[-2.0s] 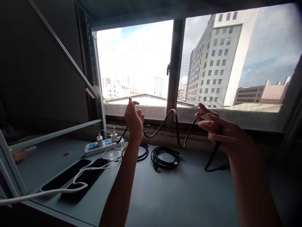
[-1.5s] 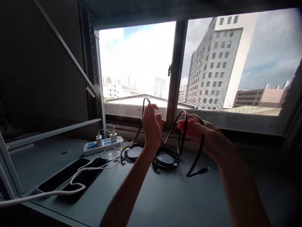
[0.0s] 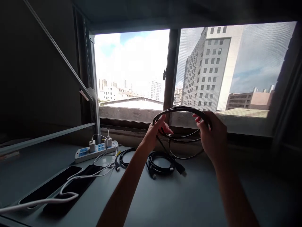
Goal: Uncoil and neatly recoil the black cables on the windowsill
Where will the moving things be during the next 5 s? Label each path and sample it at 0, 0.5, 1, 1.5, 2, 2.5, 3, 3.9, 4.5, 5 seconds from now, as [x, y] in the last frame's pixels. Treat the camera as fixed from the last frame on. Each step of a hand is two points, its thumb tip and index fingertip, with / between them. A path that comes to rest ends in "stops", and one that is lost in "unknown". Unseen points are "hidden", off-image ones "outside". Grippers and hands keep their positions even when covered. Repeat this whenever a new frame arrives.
black HDMI cable: [182, 131] [181, 142] [187, 144] [188, 131] [180, 126] [176, 129] [172, 130] [170, 135] [172, 140] [172, 142]
left hand: [166, 115]/[164, 128] [165, 120]/[158, 130] [177, 136]/[176, 150] [181, 138]/[187, 140] [169, 122]/[168, 129] [166, 117]/[165, 117] [162, 122]/[165, 119] [156, 123]/[161, 125] [157, 125]/[163, 129] [160, 128]/[166, 132]
right hand: [200, 122]/[194, 117] [189, 131]/[198, 139] [186, 126]/[190, 137] [195, 121]/[204, 138] [190, 118]/[197, 132] [183, 123]/[185, 109] [182, 120]/[177, 116] [171, 130]/[184, 141] [171, 137]/[187, 153] [176, 124]/[175, 129]

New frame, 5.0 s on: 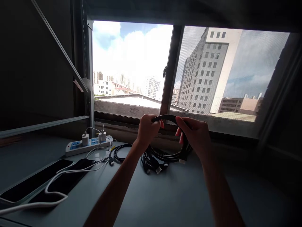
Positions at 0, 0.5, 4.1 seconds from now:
black HDMI cable: [170, 138] [176, 133] [158, 160]
left hand: [158, 124]/[163, 128] [166, 127]/[165, 134] unknown
right hand: [175, 119]/[174, 125] [185, 119]/[185, 123] [161, 151]/[161, 150]

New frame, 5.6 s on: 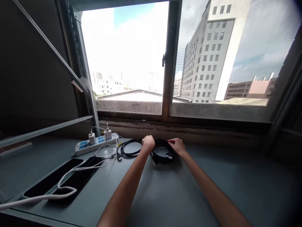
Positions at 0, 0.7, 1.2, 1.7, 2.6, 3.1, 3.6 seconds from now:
black HDMI cable: [131, 148] [131, 148] [131, 148] [131, 148] [131, 148] [132, 149] [136, 131]
left hand: [155, 143]/[151, 142] [157, 151]/[153, 149] [157, 150]/[153, 149] [157, 150]/[153, 148] [144, 152]/[138, 151] [146, 147]/[143, 150] [144, 117]/[147, 122]
right hand: [167, 142]/[168, 142] [167, 144]/[168, 143] [164, 144]/[166, 143] [169, 145]/[170, 145] [176, 128]/[178, 131] unknown

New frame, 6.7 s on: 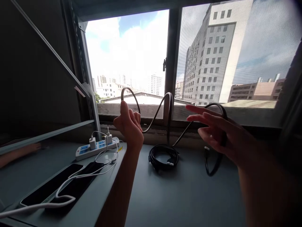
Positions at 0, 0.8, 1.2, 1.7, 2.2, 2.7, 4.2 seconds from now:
black HDMI cable: [169, 123] [193, 118] [197, 123] [188, 126] [182, 131] [194, 143] [185, 127]
left hand: [128, 100]/[131, 129] [151, 103]/[152, 118] [149, 107]/[162, 113] [176, 109]/[187, 117] [163, 105]/[161, 113] [158, 102]/[164, 116] [170, 110]/[162, 131]
right hand: [200, 115]/[185, 111] [229, 102]/[218, 105] [227, 113]/[216, 113] [186, 143]/[176, 137] [198, 113]/[191, 109] [198, 117]/[191, 111] [194, 115]/[192, 109]

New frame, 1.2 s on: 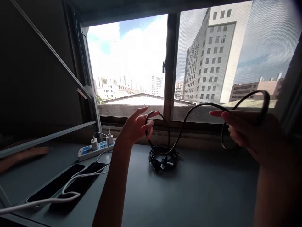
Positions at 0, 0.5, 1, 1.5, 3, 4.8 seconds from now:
black HDMI cable: [193, 123] [185, 126] [179, 131] [191, 142] [183, 127] [200, 114]
left hand: [148, 108]/[160, 114] [173, 110]/[184, 118] [161, 106]/[160, 114] [156, 104]/[162, 117] [168, 111]/[161, 131] [186, 127]/[191, 132]
right hand: [221, 114]/[213, 114] [182, 142]/[174, 137] [195, 114]/[188, 110] [195, 118]/[189, 112] [191, 116]/[190, 110] unknown

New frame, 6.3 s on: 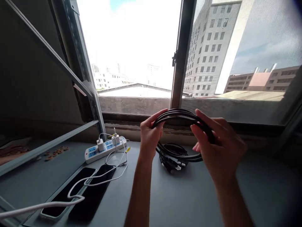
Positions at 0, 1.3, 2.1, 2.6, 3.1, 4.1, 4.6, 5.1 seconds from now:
black HDMI cable: [183, 134] [180, 130] [189, 139] [186, 136] [182, 133] [174, 127] [179, 123] [189, 126]
left hand: [168, 118]/[167, 109] [177, 117]/[172, 117] [160, 112]/[170, 131] [162, 111]/[161, 134] [156, 109]/[157, 135] [150, 105]/[152, 124] [155, 107]/[155, 124] [162, 108]/[161, 125]
right hand: [192, 130]/[199, 111] [190, 130]/[187, 131] [188, 148]/[192, 150] [190, 134]/[195, 139] [183, 136]/[190, 140] [182, 130]/[187, 128] [189, 126]/[192, 129] [207, 124]/[203, 135]

